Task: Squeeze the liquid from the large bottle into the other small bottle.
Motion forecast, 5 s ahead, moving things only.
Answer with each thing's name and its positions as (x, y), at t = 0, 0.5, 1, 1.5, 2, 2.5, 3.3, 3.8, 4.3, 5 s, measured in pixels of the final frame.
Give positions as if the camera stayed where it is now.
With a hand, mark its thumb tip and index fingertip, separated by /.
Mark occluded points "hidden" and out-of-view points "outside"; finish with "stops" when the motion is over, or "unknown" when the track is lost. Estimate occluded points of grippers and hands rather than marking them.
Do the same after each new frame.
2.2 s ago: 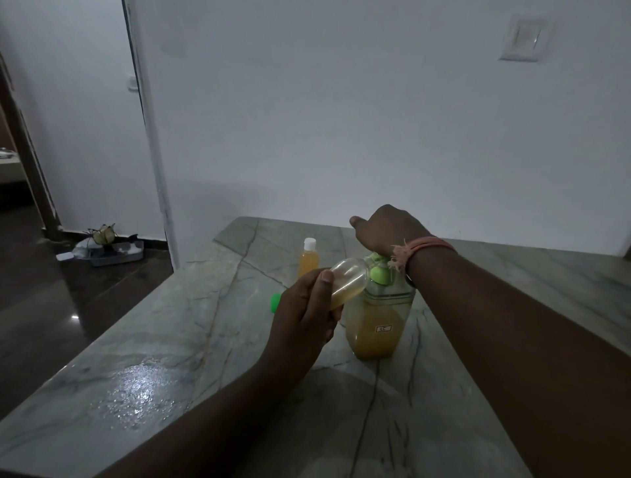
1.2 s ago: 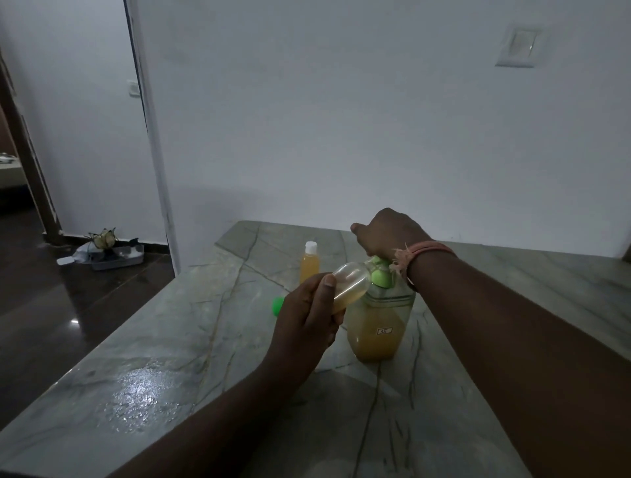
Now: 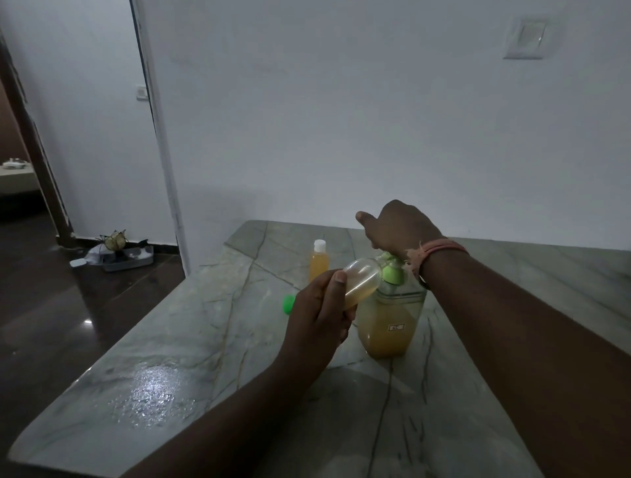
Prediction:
right hand: (360, 211)/(376, 235) (359, 213)/(377, 234) (357, 211)/(377, 235) (362, 211)/(384, 227) (364, 212)/(382, 224) (362, 213)/(383, 228) (361, 218)/(381, 234) (363, 223)/(380, 237) (363, 225)/(374, 242) (368, 222)/(384, 235)

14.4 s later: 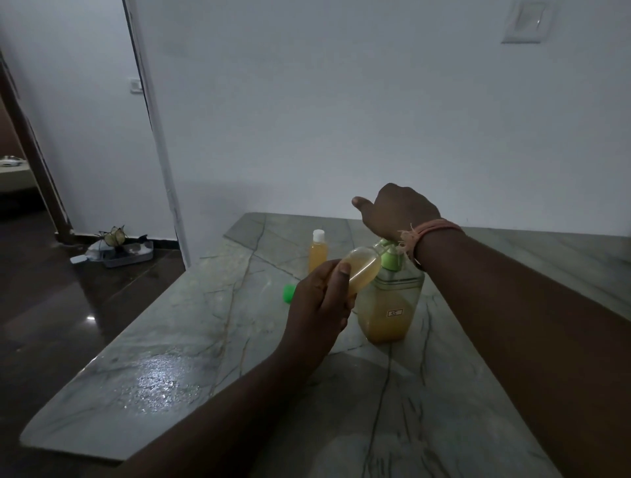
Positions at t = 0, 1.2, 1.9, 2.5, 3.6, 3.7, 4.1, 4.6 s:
left hand: (345, 267)/(359, 271) (359, 270)/(365, 271) stops
right hand: (359, 196)/(381, 217) (354, 205)/(374, 229) stops

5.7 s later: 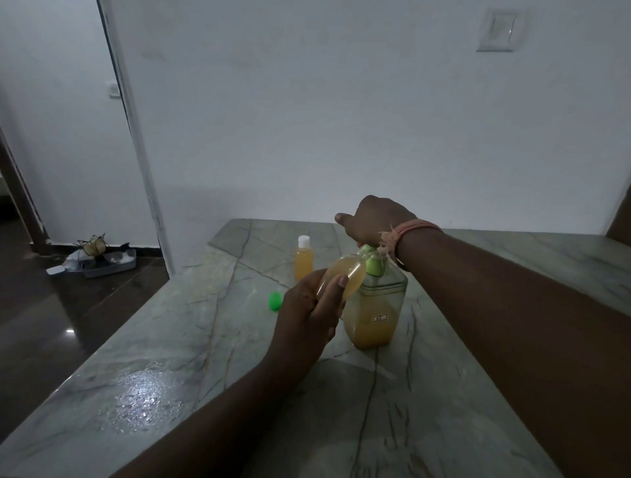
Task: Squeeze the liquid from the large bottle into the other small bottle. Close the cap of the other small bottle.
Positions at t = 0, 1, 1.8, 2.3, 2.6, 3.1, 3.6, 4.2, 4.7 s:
small clear bottle: (341, 279) (339, 286) (241, 288) (248, 288) (252, 295) (259, 301) (261, 306) (259, 306) (269, 308)
green bottle cap: (276, 301) (276, 301) (271, 306) (289, 281) (285, 268) (279, 264) (276, 272) (266, 269) (279, 269)
left hand: (340, 278)/(347, 290) (333, 284)/(343, 280) (248, 288)/(248, 279) (255, 289)/(254, 283) (258, 292)/(254, 283) (264, 297)/(259, 283) (266, 303)/(261, 282) (262, 299)/(258, 281) (271, 304)/(268, 289)
right hand: (336, 212)/(357, 231) (373, 157)/(363, 192) (269, 292)/(282, 283) (283, 285)/(289, 276) (281, 271)/(286, 256) (288, 270)/(275, 251) (293, 277)/(264, 252) (265, 275)/(273, 268) (269, 273)/(281, 268)

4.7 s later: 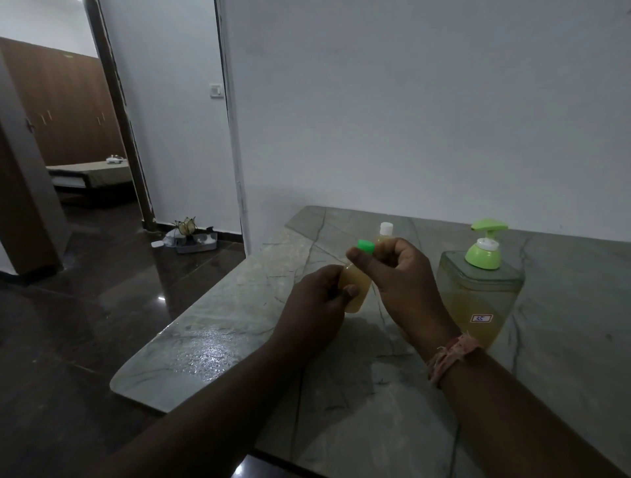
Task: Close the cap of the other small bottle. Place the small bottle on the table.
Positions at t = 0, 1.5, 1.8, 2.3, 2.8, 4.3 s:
small clear bottle: (355, 284) (351, 272) (350, 256) (354, 247) stops
green bottle cap: (365, 247) (366, 243) (357, 230) (356, 224) stops
large bottle with green pump: (477, 298) (477, 298) (477, 298) (477, 298) (477, 298) (449, 234)
left hand: (352, 284)/(348, 269) (347, 283)/(349, 267) (346, 258)/(349, 255) (349, 251)/(350, 247) (326, 255)/(330, 231) (453, 232)/(444, 230)
right hand: (356, 250)/(366, 247) (356, 241)/(364, 239) (352, 242)/(373, 234) (361, 252)/(371, 253) (373, 268)/(378, 276) (478, 216)/(465, 227)

